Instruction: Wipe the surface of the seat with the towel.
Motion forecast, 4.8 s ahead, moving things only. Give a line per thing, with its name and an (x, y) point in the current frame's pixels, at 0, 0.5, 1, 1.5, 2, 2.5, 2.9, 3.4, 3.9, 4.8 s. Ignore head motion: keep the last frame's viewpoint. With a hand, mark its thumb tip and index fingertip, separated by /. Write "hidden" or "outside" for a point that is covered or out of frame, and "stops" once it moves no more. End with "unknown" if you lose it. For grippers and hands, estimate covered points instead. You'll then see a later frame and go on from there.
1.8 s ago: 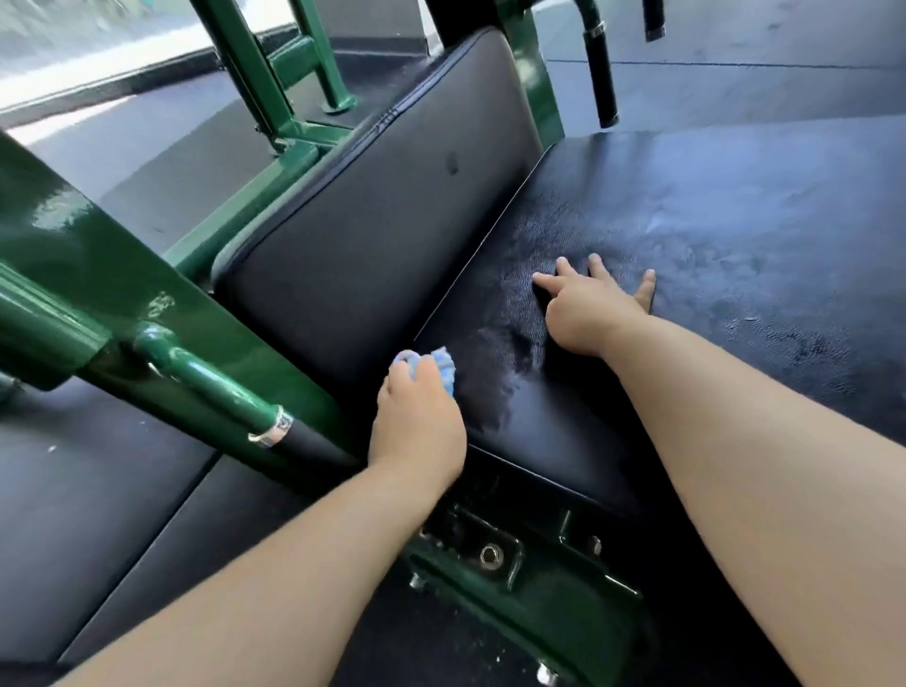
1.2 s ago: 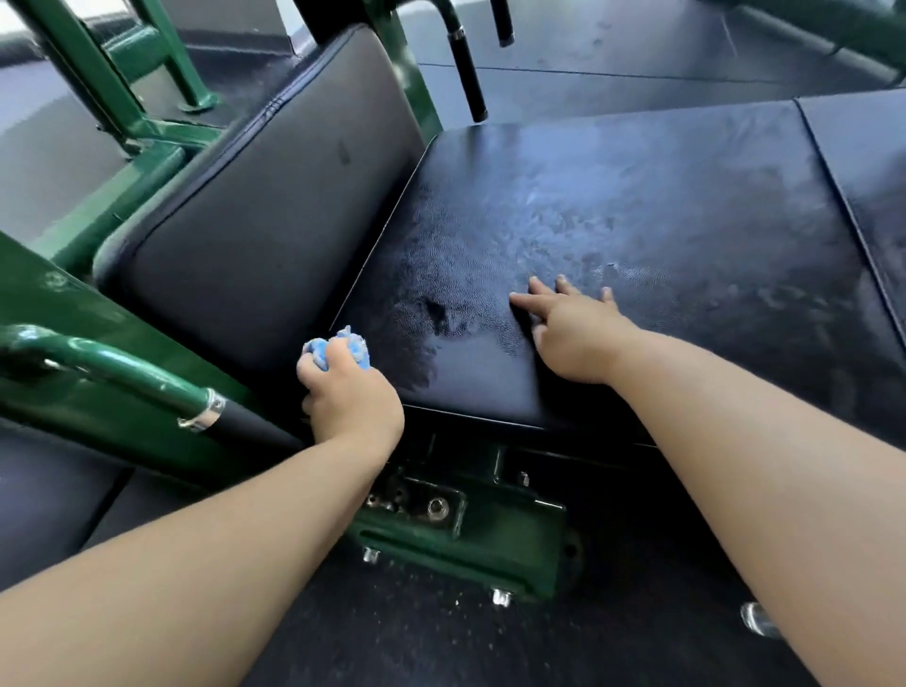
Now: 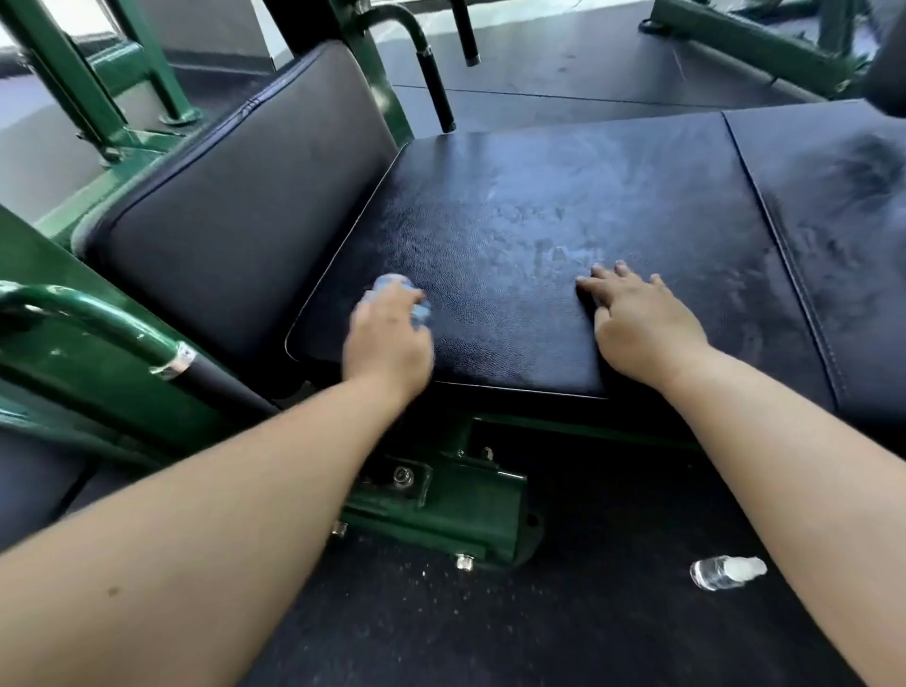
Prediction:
blue and white towel: (402, 297) (406, 287) (377, 286) (453, 355) (464, 369) (573, 358) (519, 373) (678, 380) (773, 431) (678, 484)
small clear spray bottle: (726, 572) (726, 572) (726, 572) (726, 572) (726, 572) (726, 572) (726, 572) (726, 572) (726, 572) (705, 532)
left hand: (414, 318)/(420, 299) (429, 295)/(430, 280) (370, 297)/(377, 278) (459, 388)/(469, 360) (438, 399)/(476, 368) (574, 383)/(553, 326) (504, 382)/(522, 339) (560, 383)/(584, 356) (612, 459)/(662, 417) (666, 489)/(669, 433)
right hand: (606, 305)/(576, 274) (592, 307)/(565, 270) (590, 305)/(564, 260) (646, 307)/(609, 280) (644, 288)/(607, 273) (593, 377)/(560, 344) (529, 392)/(529, 351) (663, 402)/(677, 378) (766, 465)/(781, 437) (719, 503)/(727, 508)

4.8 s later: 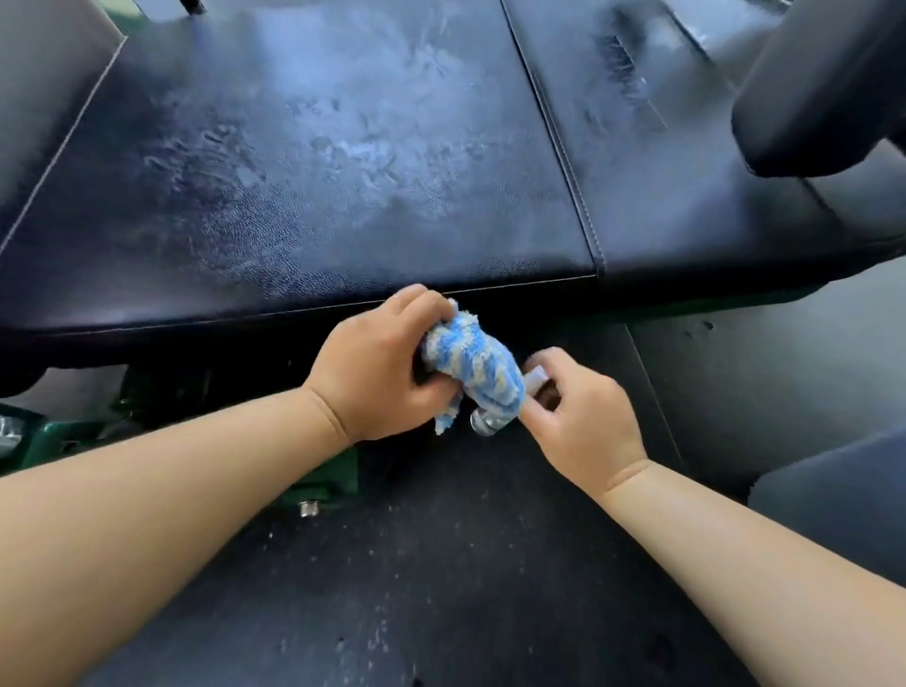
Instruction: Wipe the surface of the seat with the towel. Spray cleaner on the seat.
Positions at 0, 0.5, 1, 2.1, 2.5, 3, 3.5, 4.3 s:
blue and white towel: (469, 364) (178, 126) outside (95, 107) (88, 72) (61, 33) (60, 44) outside
small clear spray bottle: (510, 404) (369, 120) (188, 102) (138, 19) (136, 9) outside outside outside
left hand: (457, 372)/(454, 317) (126, 152)/(124, 83) outside (108, 120)/(114, 84) (72, 83)/(77, 51) (50, 44)/(57, 20) (55, 59)/(55, 33) outside
right hand: (517, 373)/(526, 377) outside/(342, 44) (139, 32)/(145, 54) outside outside outside outside outside

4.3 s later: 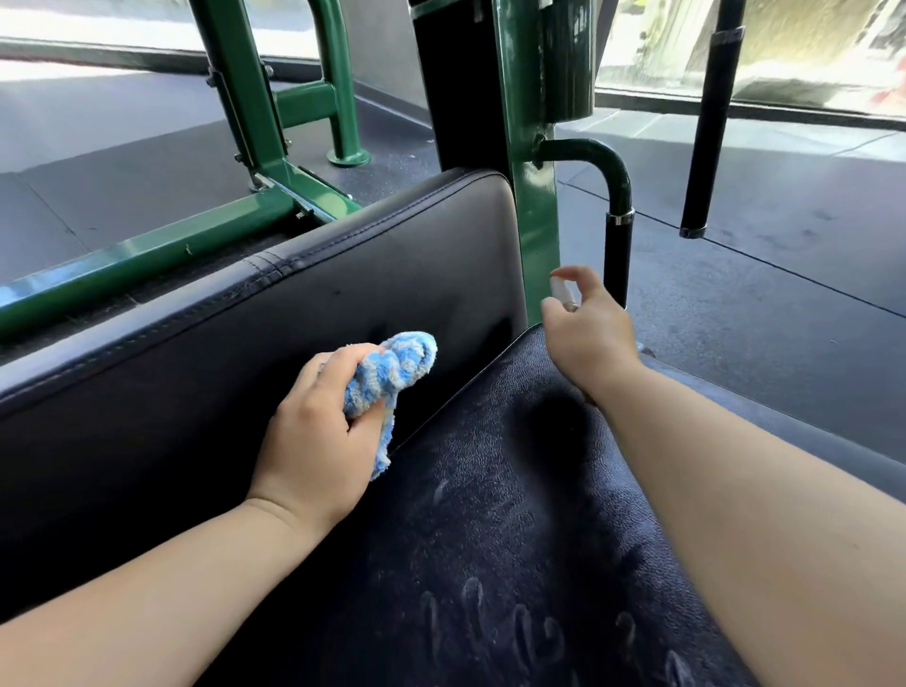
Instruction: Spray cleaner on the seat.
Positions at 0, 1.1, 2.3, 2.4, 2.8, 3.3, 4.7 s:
blue and white towel: (385, 380) outside (310, 510) (355, 481) (517, 327) (485, 337) (427, 398)
small clear spray bottle: (565, 299) (414, 469) (500, 406) (528, 387) (609, 322) (578, 327) (581, 323)
left hand: (377, 392)/(381, 357) outside (291, 522)/(298, 483) (350, 479)/(332, 461) (505, 325)/(514, 305) (472, 343)/(449, 355) (466, 366)/(455, 378)
right hand: (554, 301)/(546, 274) (405, 485)/(371, 431) (497, 439)/(486, 369) (537, 408)/(526, 337) (608, 340)/(602, 300) (594, 350)/(581, 318) (589, 343)/(583, 305)

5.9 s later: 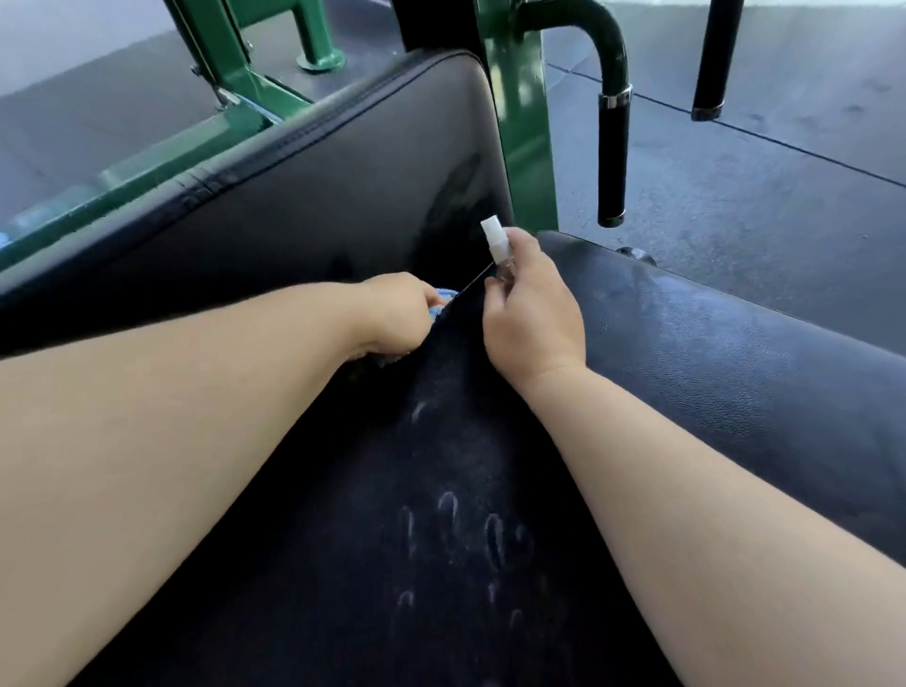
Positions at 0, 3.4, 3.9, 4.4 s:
blue and white towel: (436, 305) outside (93, 669) (69, 603)
small clear spray bottle: (500, 252) (346, 489) (323, 537) outside
left hand: (416, 316)/(448, 310) (164, 642)/(174, 614) unknown
right hand: (500, 275)/(493, 236) (334, 516)/(344, 488) (303, 573)/(319, 504) outside

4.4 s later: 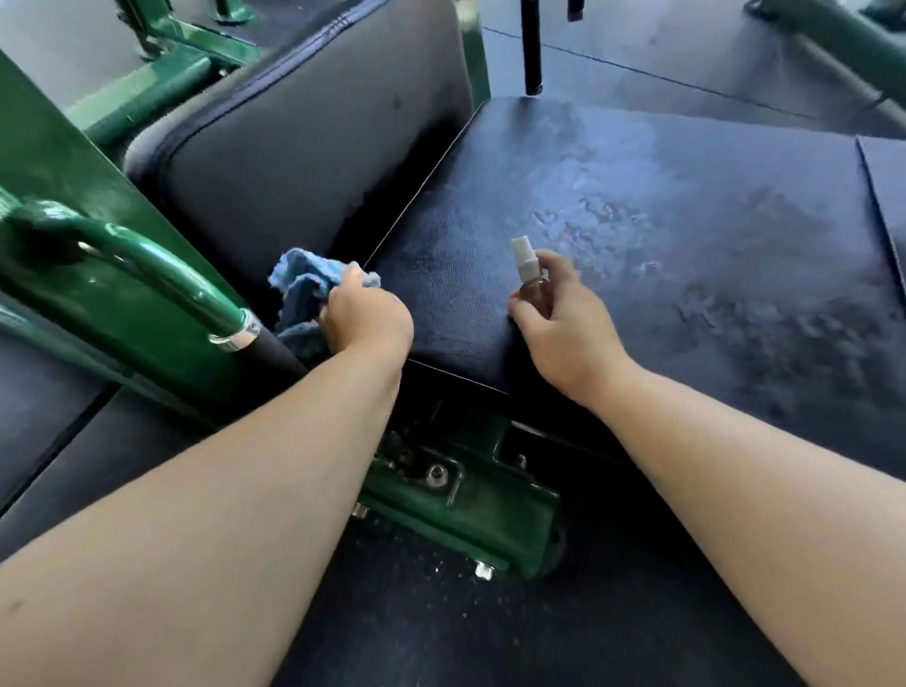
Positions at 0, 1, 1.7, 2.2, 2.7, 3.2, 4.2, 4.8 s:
blue and white towel: (309, 290) (447, 378) (442, 382) (416, 362) (417, 362) (420, 355) outside outside
small clear spray bottle: (532, 279) (570, 422) (573, 555) (559, 558) (548, 561) (535, 564) (810, 638) outside
left hand: (360, 290)/(351, 259) (440, 436)/(469, 399) (423, 426)/(451, 388) (393, 398)/(425, 355) (397, 398)/(426, 357) (397, 391)/(427, 347) (849, 436)/outside outside
right hand: (516, 291)/(519, 259) (534, 414)/(541, 417) (564, 489)/(551, 547) (565, 469)/(550, 520) (571, 481)/(549, 525) (516, 510)/(520, 572) (840, 594)/(782, 651) outside

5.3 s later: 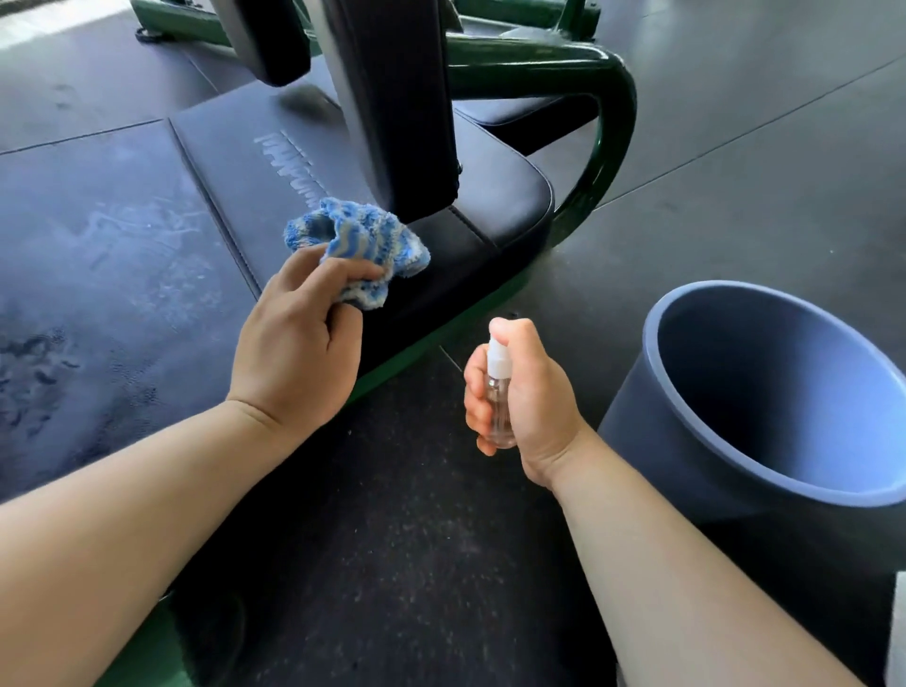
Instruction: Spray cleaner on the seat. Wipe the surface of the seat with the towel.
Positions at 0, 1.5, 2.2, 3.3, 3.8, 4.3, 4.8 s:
blue and white towel: (360, 246) outside outside outside outside outside outside
small clear spray bottle: (500, 391) outside outside stops
left hand: (333, 300)/(368, 269) outside outside outside outside outside outside
right hand: (476, 328)/(471, 398) outside outside outside outside outside outside

